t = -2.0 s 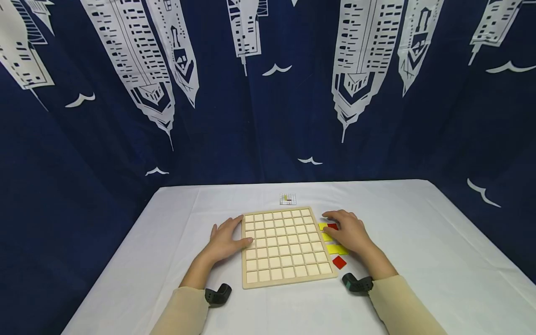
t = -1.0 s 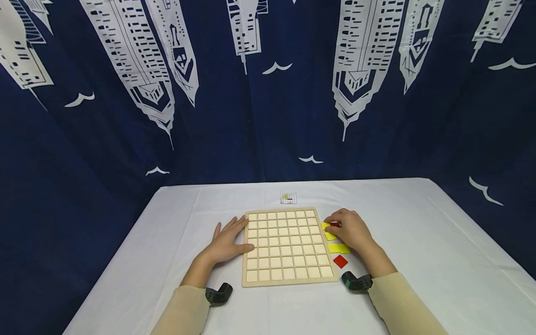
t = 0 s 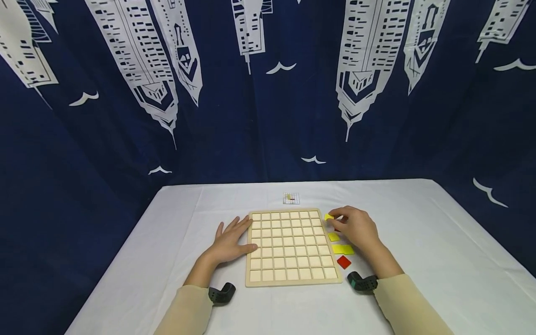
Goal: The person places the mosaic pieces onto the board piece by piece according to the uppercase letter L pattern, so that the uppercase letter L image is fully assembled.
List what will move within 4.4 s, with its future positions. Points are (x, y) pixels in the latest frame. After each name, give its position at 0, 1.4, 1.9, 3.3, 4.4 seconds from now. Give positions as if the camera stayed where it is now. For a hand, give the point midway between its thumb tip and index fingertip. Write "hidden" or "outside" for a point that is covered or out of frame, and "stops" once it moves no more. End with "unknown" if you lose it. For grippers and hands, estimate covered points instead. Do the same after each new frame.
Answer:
yellow square mosaic tile: (328, 218) (280, 219) (277, 221) stops
right hand: (336, 219) (284, 221) (282, 224) (283, 224) (329, 218)

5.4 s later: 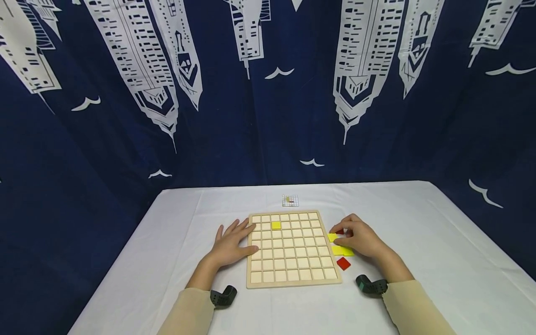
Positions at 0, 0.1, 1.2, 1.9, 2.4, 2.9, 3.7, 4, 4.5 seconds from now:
yellow square mosaic tile: (333, 237) (333, 237) (325, 228) (307, 225) (292, 226) (279, 231) stops
right hand: (338, 237) (338, 237) (331, 229) (313, 226) (298, 228) (284, 232) (282, 235) (282, 235) (287, 230)

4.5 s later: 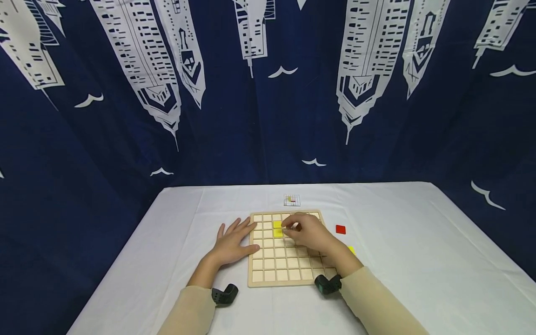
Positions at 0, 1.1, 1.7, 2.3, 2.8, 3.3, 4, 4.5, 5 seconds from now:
yellow square mosaic tile: (339, 250) (339, 250) (339, 250) (339, 250) (338, 249) (337, 244) (335, 240) (332, 239) (324, 238)
right hand: (289, 230) (326, 225) (337, 231) (341, 245) (341, 247) (341, 245) (340, 240) (335, 240) (329, 239)

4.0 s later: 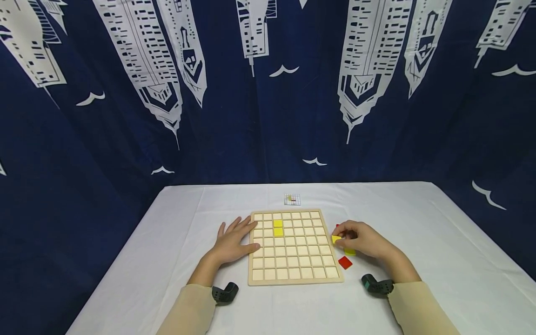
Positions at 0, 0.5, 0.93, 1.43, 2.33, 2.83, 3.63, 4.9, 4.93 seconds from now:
yellow square mosaic tile: (336, 239) (332, 238) (325, 237) (314, 234) (290, 241) (281, 240) stops
right hand: (341, 240) (336, 239) (330, 238) (318, 236) (294, 242) (286, 242) (284, 241) (305, 238) (306, 237)

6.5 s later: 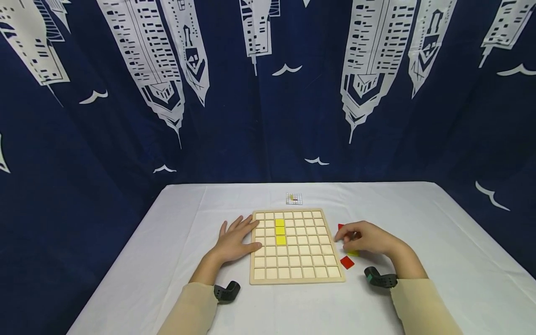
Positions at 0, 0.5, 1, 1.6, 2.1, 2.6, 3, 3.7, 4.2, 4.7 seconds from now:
yellow square mosaic tile: (353, 252) (353, 252) (350, 248) (349, 246) (342, 243) (336, 239) (331, 237) (316, 237) (306, 241) (295, 246)
right hand: (346, 244) (353, 247) (354, 250) (353, 249) (349, 245) (344, 241) (338, 238) (324, 238) (313, 243) (302, 247)

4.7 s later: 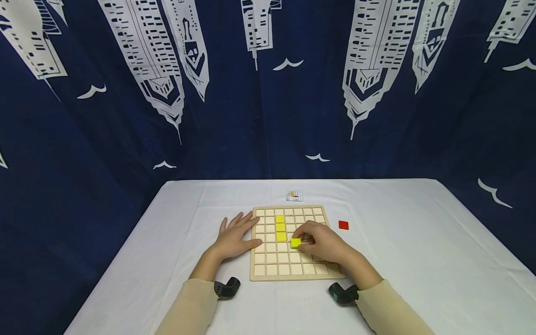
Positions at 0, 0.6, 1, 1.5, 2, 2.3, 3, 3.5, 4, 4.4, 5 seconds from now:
yellow square mosaic tile: (296, 243) (284, 245) stops
right hand: (302, 244) (291, 246) (290, 248) (289, 250) (305, 233) (321, 224) (340, 219) (342, 224) (343, 224) (344, 225) (341, 219)

